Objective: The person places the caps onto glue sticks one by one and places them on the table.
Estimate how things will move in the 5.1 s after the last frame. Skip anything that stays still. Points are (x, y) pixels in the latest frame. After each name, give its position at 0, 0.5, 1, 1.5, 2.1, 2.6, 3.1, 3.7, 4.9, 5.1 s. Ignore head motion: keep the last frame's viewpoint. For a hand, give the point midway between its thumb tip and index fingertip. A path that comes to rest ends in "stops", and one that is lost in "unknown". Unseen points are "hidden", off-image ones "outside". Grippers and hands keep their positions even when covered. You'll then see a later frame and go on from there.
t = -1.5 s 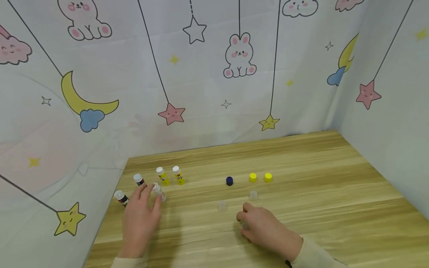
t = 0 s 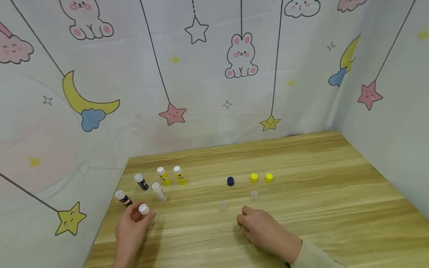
white glue stick: (147, 213) (146, 212) (146, 208) (150, 201) (163, 194) (168, 192) (171, 190) (175, 191) (185, 193) (188, 193)
clear cap: hidden hidden hidden hidden hidden (249, 206) (249, 201) (247, 196) (247, 192) (247, 192)
left hand: (147, 205) (148, 209) (148, 205) (151, 197) (163, 190) (168, 190) (171, 189) (175, 189) (186, 192) (188, 192)
right hand: (237, 227) (237, 226) (239, 222) (239, 217) (244, 209) (244, 207) (243, 202) (242, 198) (241, 192) (241, 192)

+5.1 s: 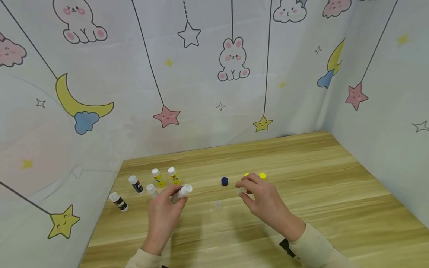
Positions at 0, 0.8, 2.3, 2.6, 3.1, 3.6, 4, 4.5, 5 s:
white glue stick: (182, 193) (191, 189) (207, 188) (210, 187) (213, 189) stops
clear cap: (240, 191) (239, 188) (234, 186) (232, 186) (230, 187) (228, 188) stops
left hand: (182, 192) (191, 188) (205, 188) (208, 188) (211, 189) (213, 190) stops
right hand: (234, 191) (232, 188) (226, 186) (225, 186) (222, 187) stops

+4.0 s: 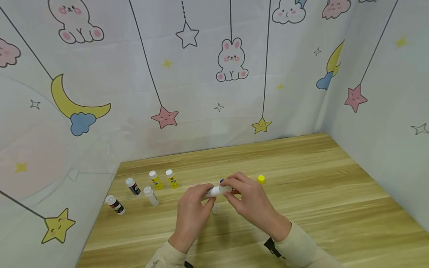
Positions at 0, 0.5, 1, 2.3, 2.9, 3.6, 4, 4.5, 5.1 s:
white glue stick: (214, 192) (214, 192) (215, 193) (218, 192) (217, 190) (221, 184) (234, 179) (255, 176) (274, 175)
clear cap: (226, 190) (225, 189) (225, 190) (225, 191) (221, 187) (233, 180) (246, 175) (266, 172) (285, 171)
left hand: (212, 192) (212, 192) (214, 192) (217, 192) (215, 191) (206, 182) (194, 178) (184, 176) (178, 174)
right hand: (218, 189) (218, 189) (217, 190) (218, 190) (216, 187) (225, 180) (237, 176) (257, 172) (275, 172)

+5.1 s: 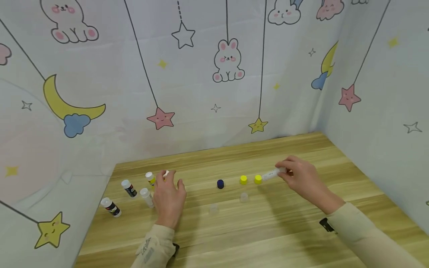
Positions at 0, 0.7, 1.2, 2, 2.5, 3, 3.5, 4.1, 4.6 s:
white glue stick: (271, 174) (295, 177) (312, 178) (333, 180) (333, 184) stops
clear cap: (282, 170) (305, 172) (320, 173) (340, 173) (341, 175) (339, 176) hidden hidden hidden
left hand: (176, 175) (170, 173) (168, 173) (167, 173) (167, 176) (166, 178) (166, 178) (168, 177) (169, 175)
right hand: (272, 171) (294, 172) (309, 172) (328, 173) (328, 175) (327, 178) (325, 175) (323, 168) (311, 163)

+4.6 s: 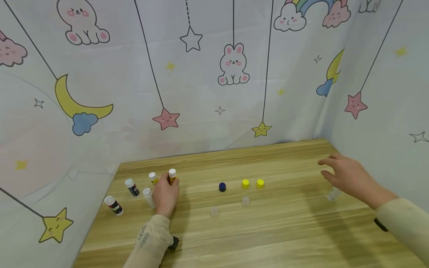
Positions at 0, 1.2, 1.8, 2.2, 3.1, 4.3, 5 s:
yellow cap: (260, 184) (260, 184) (260, 184) (260, 184) (260, 184) (264, 179) (260, 171)
right hand: (314, 169) (274, 174) (262, 180) (260, 183) (254, 184) (259, 178) (255, 170)

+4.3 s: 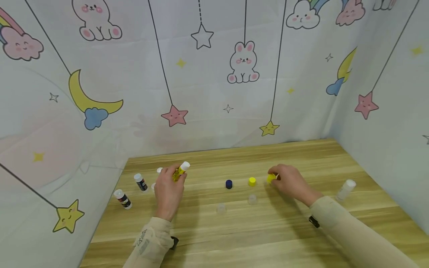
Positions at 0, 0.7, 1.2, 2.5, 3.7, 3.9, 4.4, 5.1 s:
yellow glue stick: hidden (184, 170) (187, 170) (193, 171) (204, 171) (205, 171) (208, 172) (213, 174)
yellow cap: (271, 178) (268, 169) (262, 167) (249, 164) (238, 164) (236, 165) (233, 165) (232, 167)
right hand: (266, 177) (262, 169) (257, 166) (244, 164) (234, 163) (232, 163) (230, 164) (228, 165)

